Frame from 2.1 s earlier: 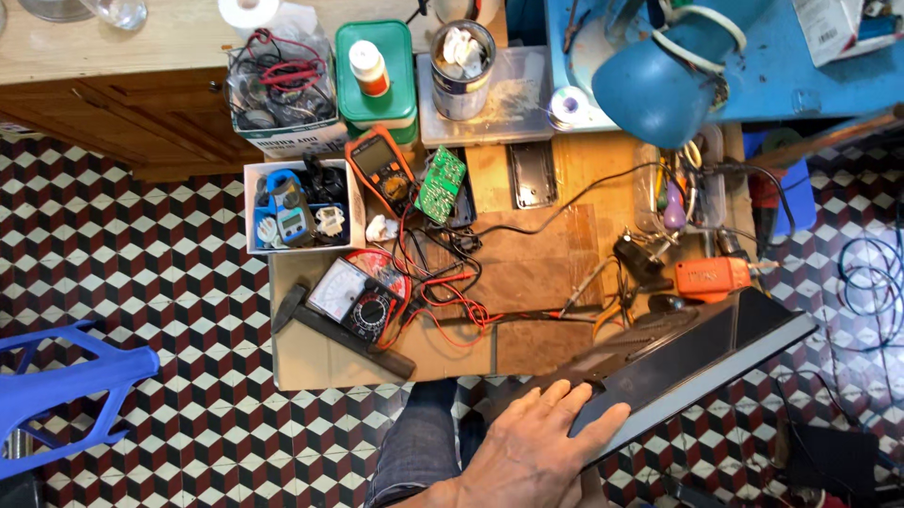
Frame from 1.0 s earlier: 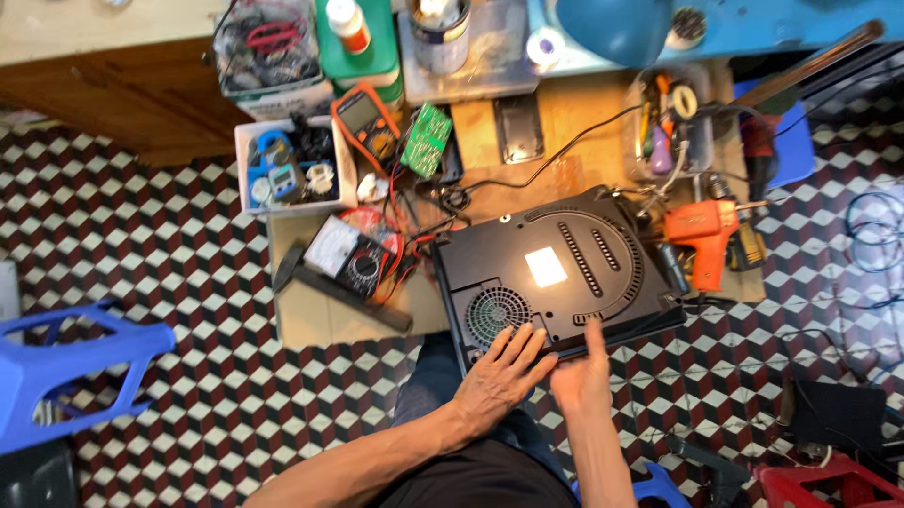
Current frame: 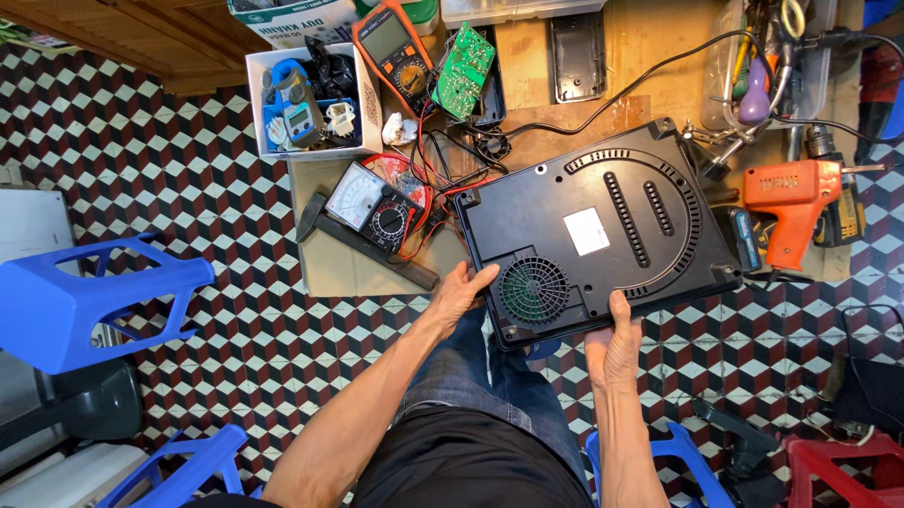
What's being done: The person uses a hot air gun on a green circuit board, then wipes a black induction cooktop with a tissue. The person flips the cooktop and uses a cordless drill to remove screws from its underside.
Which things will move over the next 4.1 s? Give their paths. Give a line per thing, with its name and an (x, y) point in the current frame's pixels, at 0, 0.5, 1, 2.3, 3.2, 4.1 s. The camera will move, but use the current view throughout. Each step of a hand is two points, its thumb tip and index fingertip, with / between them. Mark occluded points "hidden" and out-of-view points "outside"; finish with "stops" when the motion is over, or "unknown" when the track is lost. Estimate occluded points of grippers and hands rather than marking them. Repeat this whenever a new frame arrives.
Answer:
black induction cooktop: (593, 237) (580, 213) (576, 213) (578, 220) (543, 217) (571, 193)
black power cord: (657, 68) (657, 68) (657, 68) (657, 68) (853, 124) outside
left hand: (496, 260)/(495, 261) (498, 249)/(488, 236) (499, 239)/(489, 229) (514, 240)/(488, 253) (476, 213)/(456, 217) (507, 187)/(481, 192)
right hand: (615, 292)/(617, 272) (607, 260)/(597, 244) (598, 258)/(588, 297) (689, 180)/(681, 194) (753, 281)/(751, 280) outside

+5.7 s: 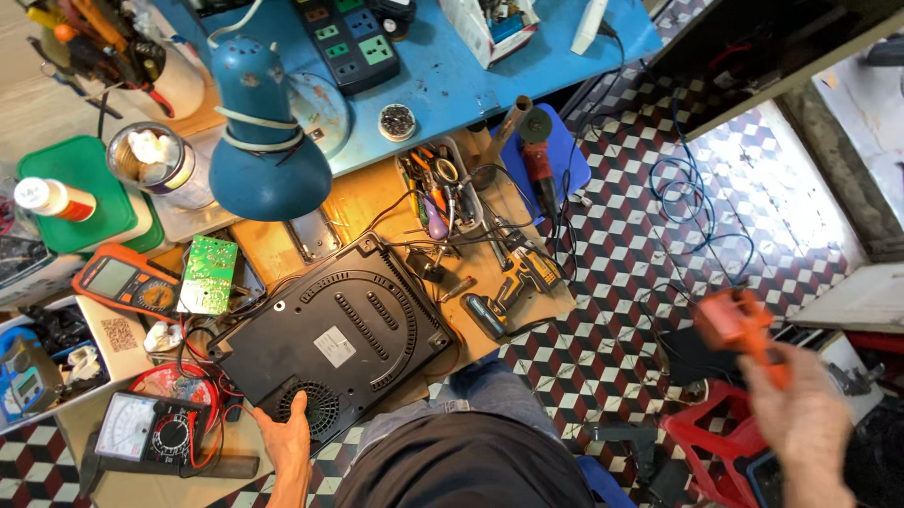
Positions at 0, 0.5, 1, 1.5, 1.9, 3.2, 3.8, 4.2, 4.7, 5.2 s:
black induction cooktop: (333, 343) (351, 317) (378, 278) (378, 278) (378, 278) (378, 278) (378, 278) (362, 293) (368, 286) (369, 289)
orange soldering gun: (737, 327) (725, 81) outside outside outside outside hidden hidden hidden hidden
yellow and black cordless drill: (523, 275) (523, 275) (523, 275) (523, 275) (523, 275) (523, 275) (542, 234) (560, 274) (631, 291) (570, 248)
right hand: (745, 362)/(776, 354) (724, 120)/(730, 115) (630, 7)/outside outside (595, 0)/outside (564, 240)/(555, 243) (503, 239)/(506, 243) (556, 261)/(545, 263) (601, 326)/(607, 319) (536, 261)/(541, 245)

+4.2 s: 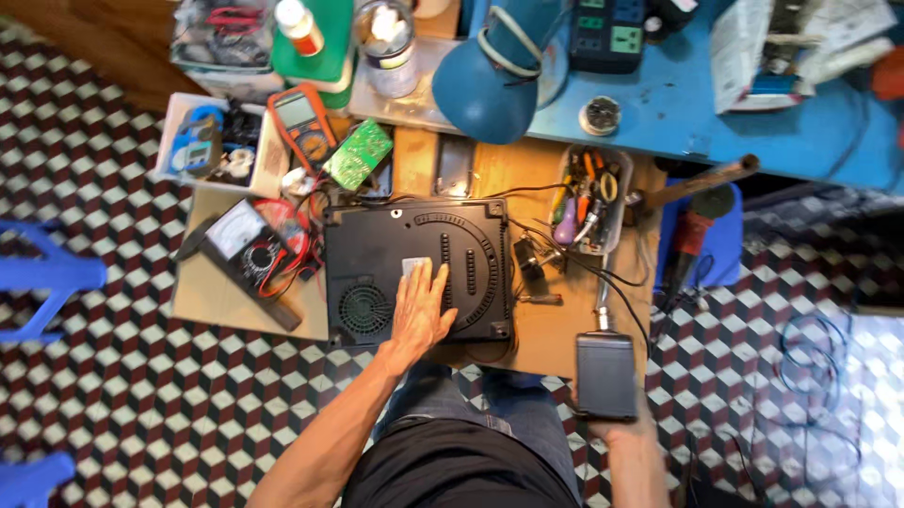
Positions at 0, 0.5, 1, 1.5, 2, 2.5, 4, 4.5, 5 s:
yellow and black cordless drill: (607, 374) (668, 442) (638, 377) (580, 294) (590, 286) (574, 271) (580, 248) (575, 245) (577, 239)
left hand: (453, 311)/(442, 262) (445, 321)/(447, 266) (467, 295)/(471, 244) (460, 312)/(461, 238) (463, 313)/(464, 238) (467, 313)/(467, 238) (471, 310)/(470, 237) (479, 296)/(471, 234) (517, 265)/(502, 217)
right hand: (612, 360)/(600, 355) (615, 454)/(626, 450) (587, 357)/(603, 345) (545, 291)/(555, 282) (552, 283)/(561, 275) (545, 274)/(561, 255) (538, 253)/(556, 235) (539, 251)/(557, 256) (540, 246)/(556, 240)

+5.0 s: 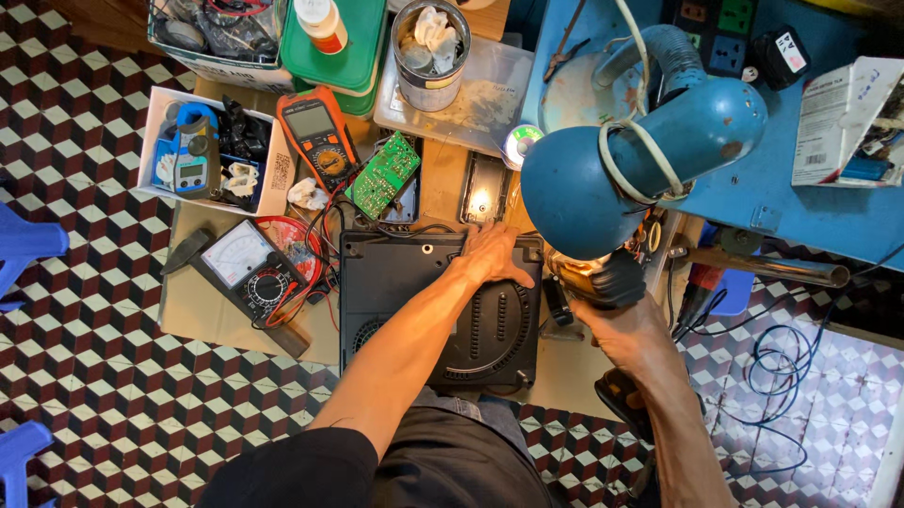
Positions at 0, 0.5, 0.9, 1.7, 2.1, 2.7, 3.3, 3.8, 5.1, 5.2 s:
black induction cooktop: (439, 308) (440, 311) (439, 310) (424, 316) (424, 316) (415, 315) (414, 312) (402, 321) stops
yellow and black cordless drill: (599, 277) (611, 289) (597, 305) (594, 335) (594, 347) (576, 460) (562, 466) (548, 501) (500, 459) (502, 459)
left hand: (530, 290)/(517, 232) (533, 297)/(519, 237) (532, 296)/(519, 235) (510, 301)/(508, 224) (511, 288)/(513, 226) (498, 278)/(496, 230) (499, 277)/(490, 233) (484, 277)/(474, 238) stops
right hand: (570, 301)/(584, 289) (577, 313)/(588, 311) (571, 331)/(584, 329) (561, 352)/(564, 346) (557, 363)/(560, 355) (535, 462)/(544, 447) (518, 489)/(522, 470) (508, 503)/(510, 497) (475, 471)/(481, 468) (480, 468)/(488, 460)

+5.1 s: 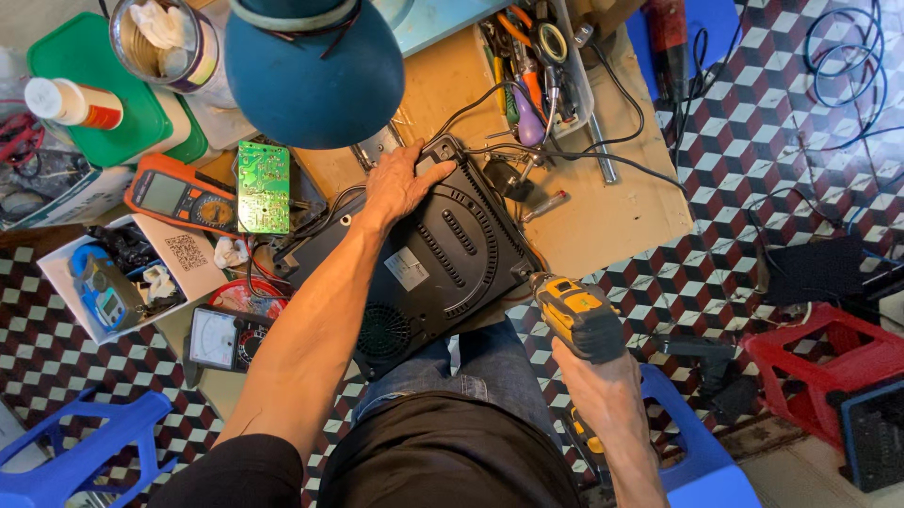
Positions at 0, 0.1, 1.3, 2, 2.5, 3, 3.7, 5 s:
black induction cooktop: (410, 261) (412, 259) (423, 236) (433, 211) (437, 208) (449, 215) (445, 230) (441, 208)
yellow and black cordless drill: (579, 319) (578, 317) (642, 301) (480, 341) (405, 354) (435, 359) (457, 387) (355, 216)
left hand: (452, 166)/(420, 140) (457, 163)/(425, 138) (333, 317)/(332, 304) (399, 337)/(395, 304) (401, 327)/(396, 297) (412, 335)/(410, 307) (407, 351)/(411, 333) (359, 228)/(327, 231)
right hand: (561, 344)/(567, 337) (562, 338)/(567, 327) (598, 328)/(608, 306) (480, 376)/(480, 344) (421, 373)/(397, 321) (453, 378)/(430, 319) (474, 401)/(455, 354) (353, 255)/(359, 224)

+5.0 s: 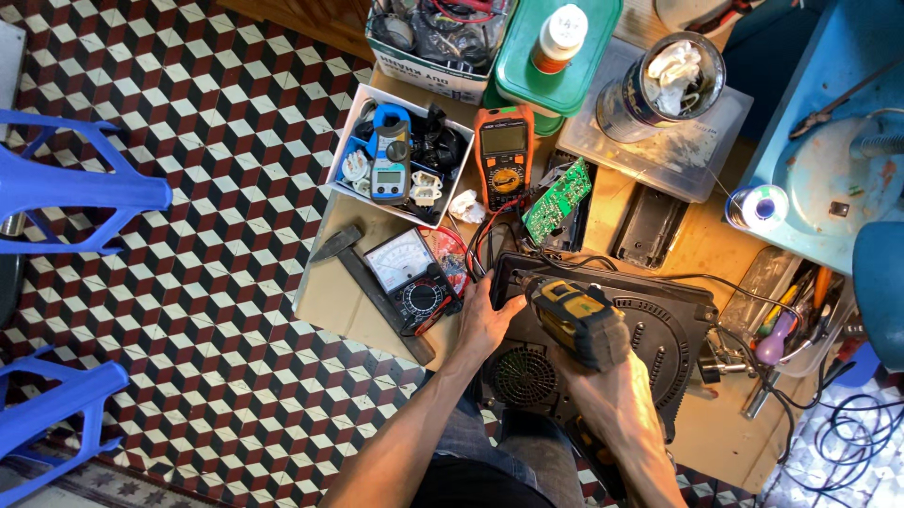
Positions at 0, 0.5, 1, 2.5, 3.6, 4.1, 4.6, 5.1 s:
black induction cooktop: (600, 346) (601, 341) (608, 338) (611, 329) (567, 343) (554, 346) stops
yellow and black cordless drill: (579, 322) (575, 295) (580, 276) (592, 282) (799, 446) (755, 401) (754, 391) (766, 376)
left hand: (526, 297)/(489, 266) (540, 287)/(499, 255) (549, 279)/(505, 247) (550, 272)/(506, 241) (646, 327)/(653, 291) (648, 335)/(655, 265) (650, 339)/(649, 268) (654, 344)/(656, 266)
right hand: (555, 350)/(568, 324) (568, 329)/(581, 299) (565, 308)/(575, 297) (560, 314)/(569, 286) (745, 445)/(757, 426) (722, 416)/(720, 403) (728, 406)/(743, 392) (755, 405)/(766, 371)

